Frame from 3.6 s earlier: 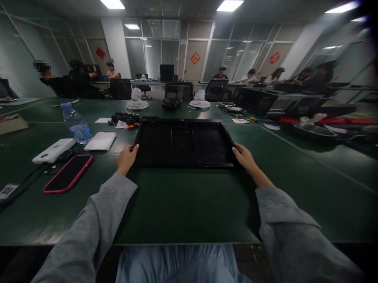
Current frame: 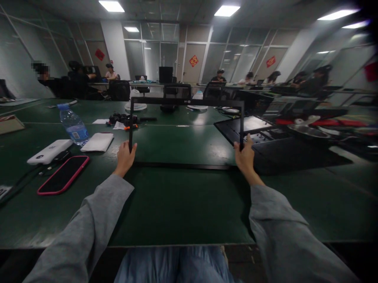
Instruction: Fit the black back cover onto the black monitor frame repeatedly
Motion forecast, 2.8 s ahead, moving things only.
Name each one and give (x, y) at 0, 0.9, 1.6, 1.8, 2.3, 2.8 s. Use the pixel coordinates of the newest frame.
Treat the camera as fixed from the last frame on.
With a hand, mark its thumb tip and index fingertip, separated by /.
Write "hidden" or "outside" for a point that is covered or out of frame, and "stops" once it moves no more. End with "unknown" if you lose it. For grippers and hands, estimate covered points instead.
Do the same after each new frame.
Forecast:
black monitor frame: (187, 134) (181, 147) (180, 150) (180, 150) (181, 150) (185, 149)
left hand: (135, 144)/(133, 141) (137, 152)/(135, 150) (137, 152)/(135, 150) (137, 152)/(135, 150) (139, 149)/(138, 145) (155, 166)/(153, 160)

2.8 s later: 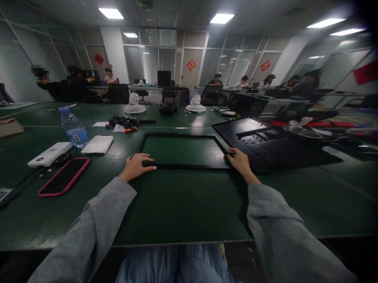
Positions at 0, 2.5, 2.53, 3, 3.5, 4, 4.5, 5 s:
black monitor frame: (184, 150) (186, 116) (186, 117) (184, 137) (186, 141) (185, 144) (178, 143) (176, 144)
black monitor back cover: (265, 144) (190, 144) (187, 144) (184, 145) (184, 145) (184, 145) (178, 144) (177, 144)
left hand: (155, 166)/(153, 161) (142, 147)/(138, 146) (142, 147)/(139, 146) (153, 155)/(149, 153) (156, 162)/(153, 159) (151, 155)/(150, 151) (132, 152)/(129, 148) (132, 149)/(130, 148)
right hand: (228, 155)/(228, 149) (228, 155)/(229, 145) (228, 154)/(229, 145) (235, 142)/(233, 140) (235, 152)/(236, 144) (232, 156)/(233, 148) (223, 153)/(224, 148) (224, 150)/(224, 146)

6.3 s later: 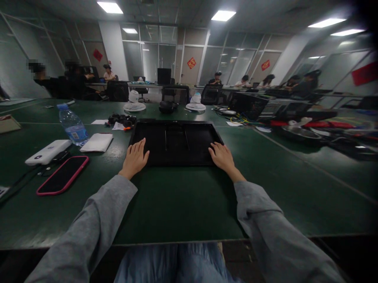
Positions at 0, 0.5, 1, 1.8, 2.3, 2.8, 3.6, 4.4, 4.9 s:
black monitor frame: (176, 143) (176, 142) (171, 144) (235, 138) (266, 141) (264, 124) (194, 123) (176, 143) (177, 146)
black monitor back cover: (176, 144) (176, 143) (171, 144) (234, 139) (266, 142) stops
left hand: (147, 152)/(144, 139) (126, 144)/(119, 135) (116, 147)/(110, 143) (118, 148)/(111, 143) (118, 147)/(112, 142) (119, 147)/(113, 142) (131, 142)/(122, 136) (129, 148)/(130, 146) (134, 151)/(133, 149)
right hand: (210, 149)/(210, 144) (223, 149)/(227, 142) (214, 149)/(214, 141) (259, 154)/(271, 139) (280, 166)/(301, 164) (262, 148)/(288, 138) (241, 140)/(252, 127) (219, 151)/(221, 143) (222, 152)/(220, 145)

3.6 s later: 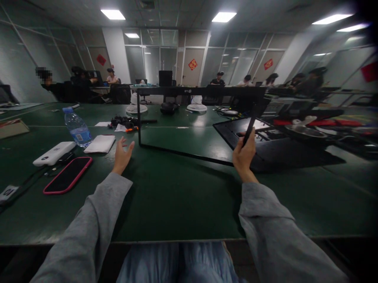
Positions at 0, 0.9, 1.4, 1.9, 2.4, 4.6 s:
black monitor frame: (195, 123) (177, 143) (178, 147) (178, 150) (180, 150) (187, 115)
black monitor back cover: (268, 144) (268, 144) (268, 144) (268, 144) (268, 144) (204, 141)
left hand: (133, 143)/(124, 137) (132, 149)/(132, 147) (136, 151)/(135, 150) (137, 153)/(135, 150) (147, 154)/(145, 149) (146, 148)/(141, 148)
right hand: (242, 140)/(252, 127) (221, 151)/(222, 143) (224, 152)/(222, 145) (223, 153)/(221, 147) (224, 154)/(221, 146) (234, 151)/(238, 140)

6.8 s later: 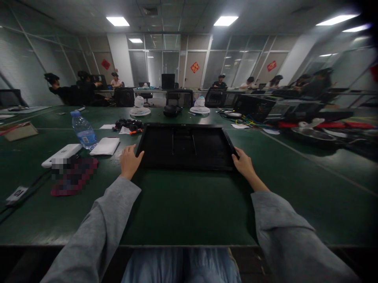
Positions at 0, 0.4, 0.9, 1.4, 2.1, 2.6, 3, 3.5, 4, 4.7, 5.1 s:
left hand: (143, 152)/(138, 148) (140, 152)/(138, 150) (140, 153)/(139, 151) (139, 154)/(137, 151) (140, 153)/(137, 151) (138, 150)/(136, 153) (140, 150)/(138, 145) (153, 155)/(155, 147) (137, 147)/(138, 143) (132, 149)/(131, 145) (139, 149)/(138, 147)
right hand: (232, 154)/(232, 147) (234, 153)/(233, 146) (232, 155)/(232, 147) (233, 155)/(234, 147) (233, 155)/(233, 147) (233, 154)/(233, 148) (233, 152)/(234, 145) (212, 154)/(214, 144) (234, 148)/(235, 142) unknown

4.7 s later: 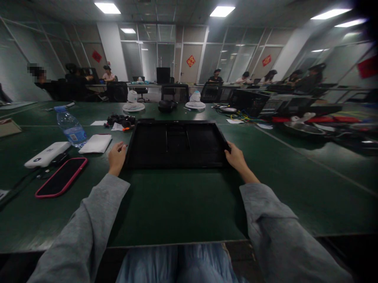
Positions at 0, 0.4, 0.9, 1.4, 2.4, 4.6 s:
black monitor frame: (177, 144) (177, 144) (176, 144) (177, 144) (174, 146) (256, 121)
black monitor back cover: (177, 145) (177, 145) (176, 145) (177, 145) (174, 146) (271, 144)

